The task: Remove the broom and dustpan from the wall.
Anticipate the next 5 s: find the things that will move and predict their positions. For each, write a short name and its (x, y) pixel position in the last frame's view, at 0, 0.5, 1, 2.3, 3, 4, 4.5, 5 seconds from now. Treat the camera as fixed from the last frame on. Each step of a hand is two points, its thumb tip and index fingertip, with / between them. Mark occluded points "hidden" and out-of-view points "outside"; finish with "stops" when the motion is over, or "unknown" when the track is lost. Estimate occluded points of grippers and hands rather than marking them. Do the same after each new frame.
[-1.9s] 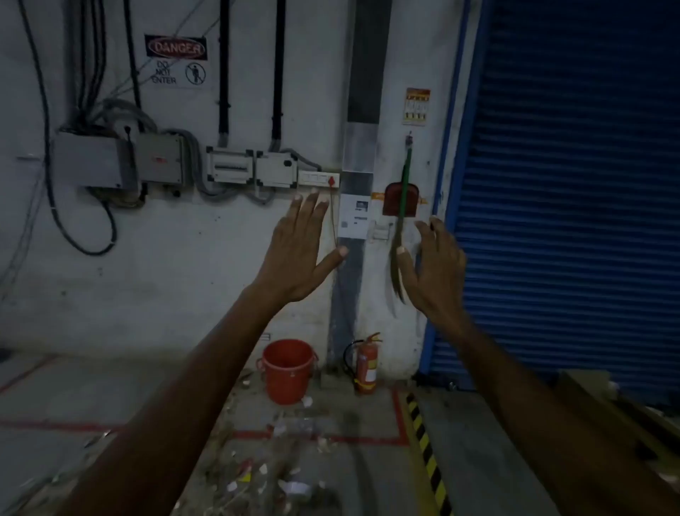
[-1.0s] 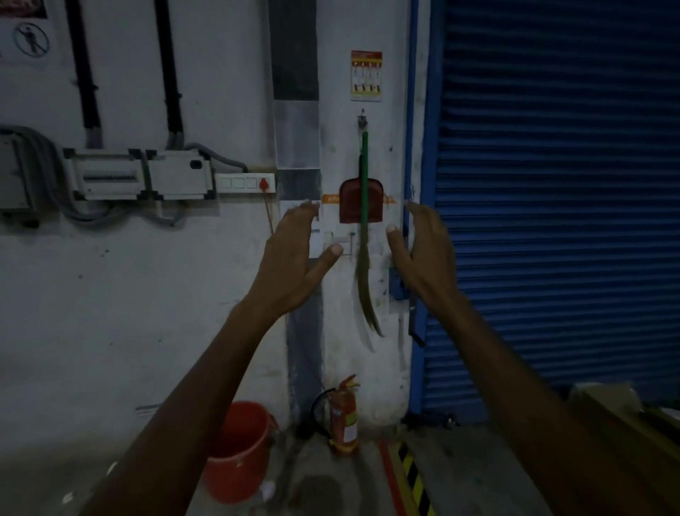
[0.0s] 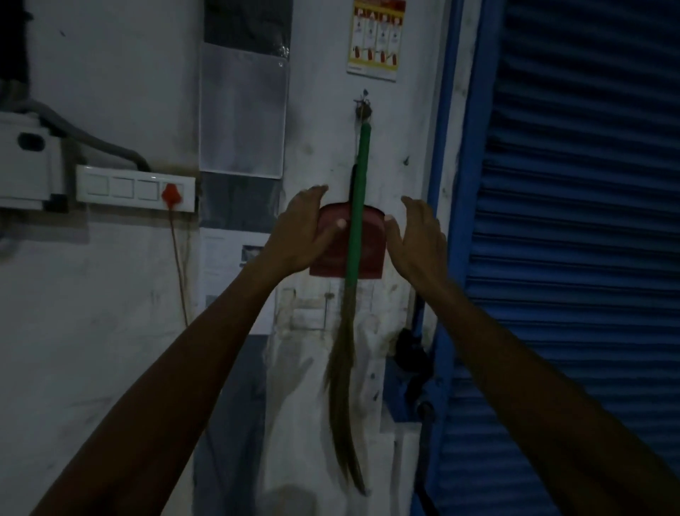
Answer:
grass broom with green handle: (351, 287) (351, 287) (343, 246) (394, 326) (390, 258) (384, 246) (407, 418) outside
red plastic dustpan: (347, 239) (347, 239) (347, 239) (347, 239) (341, 244) (337, 238) (349, 345) (331, 442)
left hand: (342, 222)/(322, 190) (364, 153)/(348, 139) (364, 120)/(362, 127) (392, 183)/(390, 188) (355, 128)/(355, 139) (361, 119)/(364, 124) (357, 238)/(363, 241) (354, 326)/(362, 328)
right hand: (389, 217)/(405, 199) (387, 153)/(390, 152) (373, 127)/(369, 133) (402, 195)/(398, 198) (371, 141)/(377, 146) (375, 132)/(380, 129) (379, 288)/(378, 284) (374, 436)/(377, 436)

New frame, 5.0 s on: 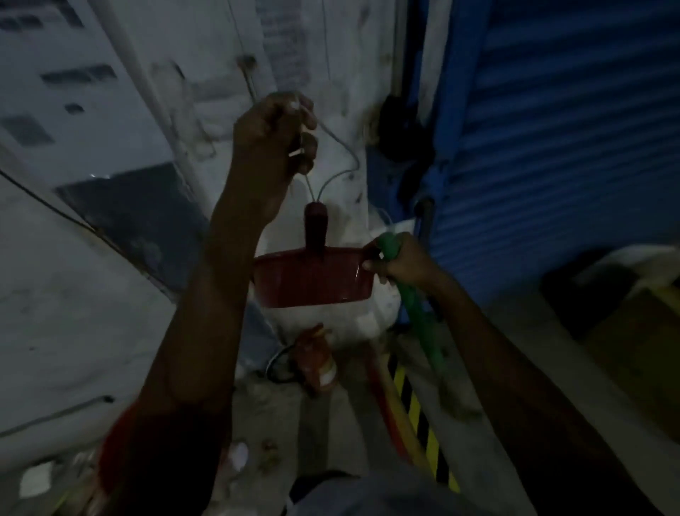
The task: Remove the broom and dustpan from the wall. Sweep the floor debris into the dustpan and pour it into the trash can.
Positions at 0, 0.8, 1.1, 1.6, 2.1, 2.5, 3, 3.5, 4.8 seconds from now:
grass broom with green handle: (427, 332) outside outside outside outside outside outside outside outside
red plastic dustpan: (313, 273) (424, 381) (476, 417) (445, 451) (424, 416) (417, 412) (407, 417) (414, 447) (294, 497)
left hand: (294, 119)/(310, 119) (288, 331)/(292, 357) (372, 434)/(387, 451) outside (345, 498)/(326, 500) (351, 489)/(325, 481) (340, 484)/(318, 479) (327, 501)/(307, 493) outside
right hand: (364, 268)/(368, 265) (414, 470)/(412, 485) outside outside outside outside outside outside outside

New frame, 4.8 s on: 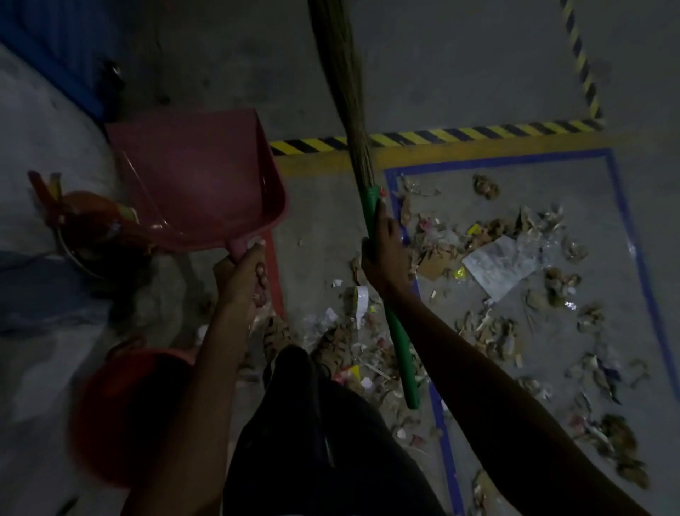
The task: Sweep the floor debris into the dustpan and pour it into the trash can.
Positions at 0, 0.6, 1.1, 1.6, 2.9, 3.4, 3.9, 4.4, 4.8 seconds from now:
grass broom with green handle: (370, 197) (293, 272) (326, 294) (298, 311) (263, 383) (320, 358) (354, 349) (343, 377) (330, 379)
red plastic dustpan: (202, 183) (181, 246) (160, 264) (144, 298) (125, 397) (154, 401) (207, 362) (199, 378) (174, 421)
cardboard and paper scraps: (467, 309) (467, 309) (467, 309) (467, 309) (343, 385) (359, 382) (383, 369) (385, 383) (376, 398)
left hand: (263, 241)/(256, 260) (221, 283)/(219, 299) (197, 303)/(191, 316) (183, 333)/(180, 348) (184, 405)/(186, 418) (206, 412)/(207, 425) (246, 387)/(246, 398) (238, 401)/(239, 414) (220, 431)/(220, 447)
right hand: (366, 241)/(384, 203) (304, 294)/(302, 270) (313, 316)/(323, 305) (298, 337)/(303, 331) (275, 395)/(270, 386) (326, 372)/(326, 365) (352, 364)/(355, 360) (349, 396)/(348, 392) (334, 408)/(335, 392)

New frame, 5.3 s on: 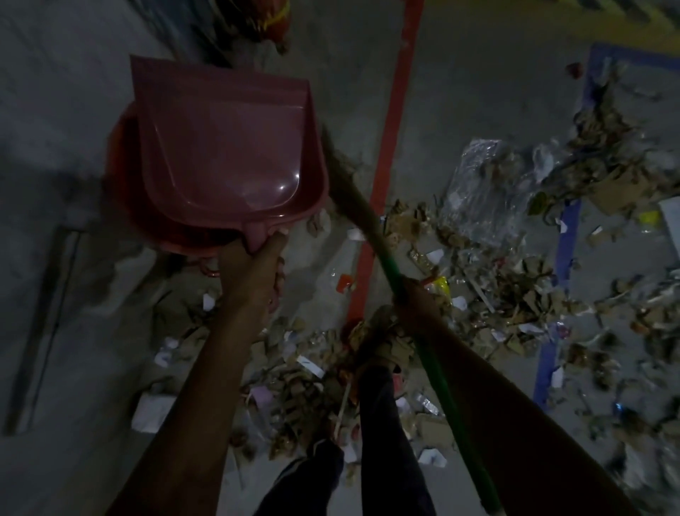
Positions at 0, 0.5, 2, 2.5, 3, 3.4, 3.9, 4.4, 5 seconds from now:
grass broom with green handle: (393, 275) (458, 265) (458, 264) (602, 282) (459, 319) (500, 403) (363, 455) (418, 483) outside
red plastic dustpan: (232, 149) (239, 187) (342, 127) (379, 141) (335, 178) (261, 289) (169, 475) outside outside
cardboard and paper scraps: (505, 293) (518, 295) (532, 279) (542, 282) (559, 338) (542, 373) (504, 484) (488, 464) outside
left hand: (282, 226)/(277, 245) (288, 257)/(279, 275) (366, 204)/(358, 221) (393, 223)/(383, 239) (349, 278)/(336, 295) (294, 373)/(279, 404) outside outside outside
right hand: (399, 294)/(396, 284) (448, 296)/(452, 284) (468, 293)/(464, 281) (577, 301)/(590, 296) (453, 351)/(449, 337) (482, 430)/(485, 421) (369, 491)/(372, 456) (390, 499)/(403, 485) outside

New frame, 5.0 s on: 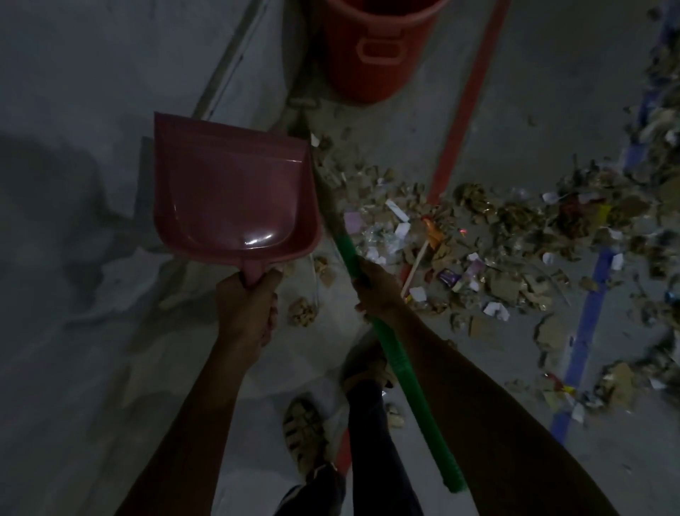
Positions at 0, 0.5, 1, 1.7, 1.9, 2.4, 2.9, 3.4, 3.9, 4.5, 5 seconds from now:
grass broom with green handle: (347, 250) (382, 252) (307, 248) (333, 236) (309, 205) (360, 199) (477, 235) (376, 214) (475, 229) (400, 232) (473, 258)
red plastic dustpan: (237, 194) (166, 238) (148, 266) (183, 229) (189, 218) (217, 195) (269, 196) (285, 196) (299, 182) (301, 185) (236, 239)
cardboard and paper scraps: (510, 234) (476, 235) (451, 244) (454, 230) (460, 219) (480, 201) (545, 215) (538, 217) (558, 210) (557, 210) (540, 222)
left hand: (279, 266)/(277, 285) (223, 300)/(218, 326) (203, 332)/(199, 356) (230, 298)/(224, 320) (236, 285)/(232, 308) (259, 263)/(254, 284) (299, 267)/(290, 287) (308, 265)/(300, 284) (323, 250)/(314, 265) (324, 251)/(314, 270) (271, 311)/(263, 329)
right hand: (361, 279)/(360, 257) (375, 284)/(381, 265) (311, 270)/(314, 257) (339, 272)/(337, 252) (317, 230)/(315, 215) (359, 219)/(361, 214) (464, 262)/(468, 252) (383, 237)/(380, 221) (455, 241)/(458, 239) (410, 253)/(407, 240) (457, 290)/(465, 274)

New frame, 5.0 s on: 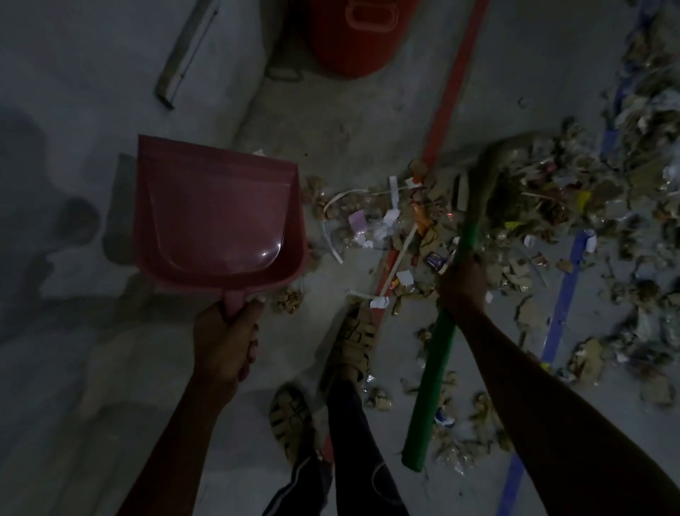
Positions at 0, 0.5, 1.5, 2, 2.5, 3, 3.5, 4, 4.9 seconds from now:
grass broom with green handle: (467, 239) (294, 284) (231, 333) (327, 369) (314, 346) (342, 372) (333, 371) (287, 345) (245, 404)
red plastic dustpan: (220, 217) (143, 303) (78, 435) (80, 450) (120, 417) (108, 427) (89, 437) (97, 418) (92, 404)
cardboard and paper scraps: (537, 202) (465, 262) (416, 349) (441, 346) (444, 357) (448, 344) (438, 364) (430, 348) (439, 338)
left hand: (261, 297)/(253, 317) (200, 379)/(194, 407) (168, 475)/(159, 515) (174, 485)/outside (184, 477)/(178, 502) (169, 487)/(159, 515) (153, 495)/outside (155, 478)/(140, 514) (147, 464)/(128, 501)
right hand: (451, 272)/(458, 256) (307, 314)/(304, 291) (245, 354)/(243, 336) (319, 348)/(320, 353) (320, 375)/(321, 350) (338, 398)/(340, 383) (329, 401)/(330, 386) (286, 372)/(295, 350) (260, 434)/(257, 410)

